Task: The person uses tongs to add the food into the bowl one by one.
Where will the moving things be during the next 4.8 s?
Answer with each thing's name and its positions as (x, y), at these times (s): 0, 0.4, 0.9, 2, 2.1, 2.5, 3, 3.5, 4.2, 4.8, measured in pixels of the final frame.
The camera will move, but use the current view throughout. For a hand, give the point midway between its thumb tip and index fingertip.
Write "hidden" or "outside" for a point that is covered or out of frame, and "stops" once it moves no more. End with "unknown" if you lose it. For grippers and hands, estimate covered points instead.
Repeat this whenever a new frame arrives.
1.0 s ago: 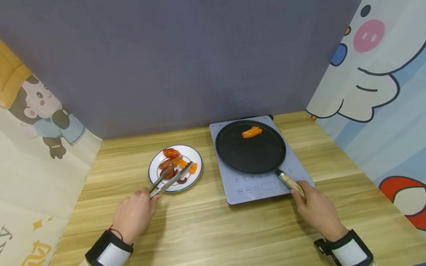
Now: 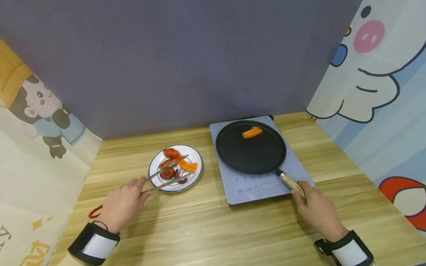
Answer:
metal tongs with red handle: (151, 185) (153, 180) (156, 178) (149, 171) (149, 171) (151, 172) (153, 171) (155, 173) (156, 174) (157, 170)
orange meat strip: (188, 166) (189, 166) (190, 162) (190, 161) (190, 160) (191, 157) (190, 158) (190, 157) (191, 158) (194, 151)
left hand: (149, 190) (149, 184) (154, 184) (148, 176) (148, 176) (148, 179) (151, 177) (152, 180) (153, 182) (154, 177)

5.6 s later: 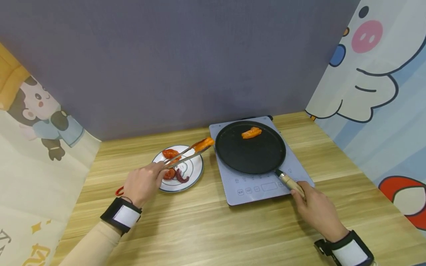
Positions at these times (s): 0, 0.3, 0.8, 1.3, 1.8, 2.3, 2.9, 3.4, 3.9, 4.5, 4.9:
metal tongs with red handle: (169, 164) (175, 161) (182, 158) (187, 157) (192, 153) (198, 150) (202, 149) (203, 150) (202, 151) (202, 152) (200, 157)
orange meat strip: (204, 145) (211, 143) (217, 141) (222, 141) (227, 138) (231, 136) stops
left hand: (166, 173) (172, 169) (180, 164) (183, 165) (189, 159) (196, 155) (199, 155) (201, 154) (200, 157) (201, 157) (199, 163)

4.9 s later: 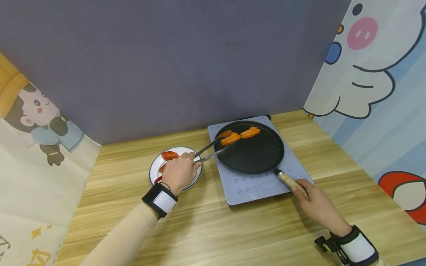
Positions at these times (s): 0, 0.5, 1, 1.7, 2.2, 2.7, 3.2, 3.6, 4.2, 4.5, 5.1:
metal tongs with red handle: (198, 158) (196, 165) (190, 175) (178, 187) (166, 194) (152, 199) (141, 193) (135, 189) (132, 184) (132, 180) (136, 171)
left hand: (198, 163) (196, 171) (192, 181) (181, 187) (169, 196) (154, 201) (141, 196) (134, 192) (130, 189) (129, 184) (134, 174)

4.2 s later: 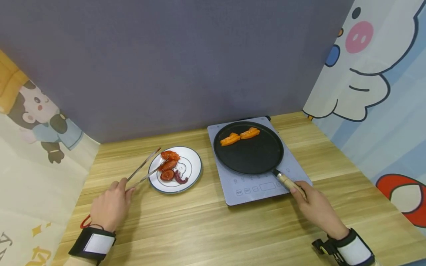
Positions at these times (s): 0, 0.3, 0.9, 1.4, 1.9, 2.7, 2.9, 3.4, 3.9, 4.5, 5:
metal tongs with red handle: (131, 183) (131, 179) (135, 171) (132, 164) (138, 163) (142, 166) (144, 166) (144, 168) (147, 166) (148, 164) (156, 162)
red chicken wing: (170, 156) (170, 156) (170, 156) (170, 156) (175, 152) (176, 152) (176, 152) (176, 152) (180, 150) (181, 146) (190, 141)
left hand: (128, 188) (128, 183) (133, 173) (130, 169) (135, 170) (140, 173) (141, 172) (140, 175) (142, 173) (144, 171) (153, 168)

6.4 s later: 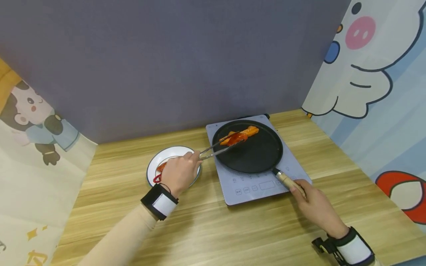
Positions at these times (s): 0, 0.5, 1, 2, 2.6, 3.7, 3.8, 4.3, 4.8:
metal tongs with red handle: (203, 155) (216, 155) (222, 154) (228, 155) (231, 160) (229, 158) (228, 158) (224, 163) (217, 170)
red chicken wing: (238, 139) (248, 140) (252, 139) (259, 141) stops
left hand: (200, 160) (213, 160) (220, 159) (227, 160) (229, 164) (226, 162) (226, 163) (223, 166) (216, 174)

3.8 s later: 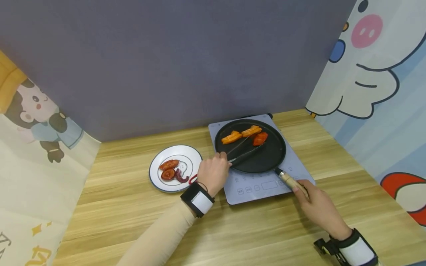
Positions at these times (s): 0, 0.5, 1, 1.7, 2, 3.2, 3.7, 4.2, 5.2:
metal tongs with red handle: (230, 157) (226, 162) (219, 169) (212, 182) (205, 187) (164, 203) (147, 202) (133, 201) (131, 194)
left hand: (228, 162) (225, 165) (218, 173) (214, 184) (207, 188) (166, 203) (147, 204) (133, 204) (130, 197)

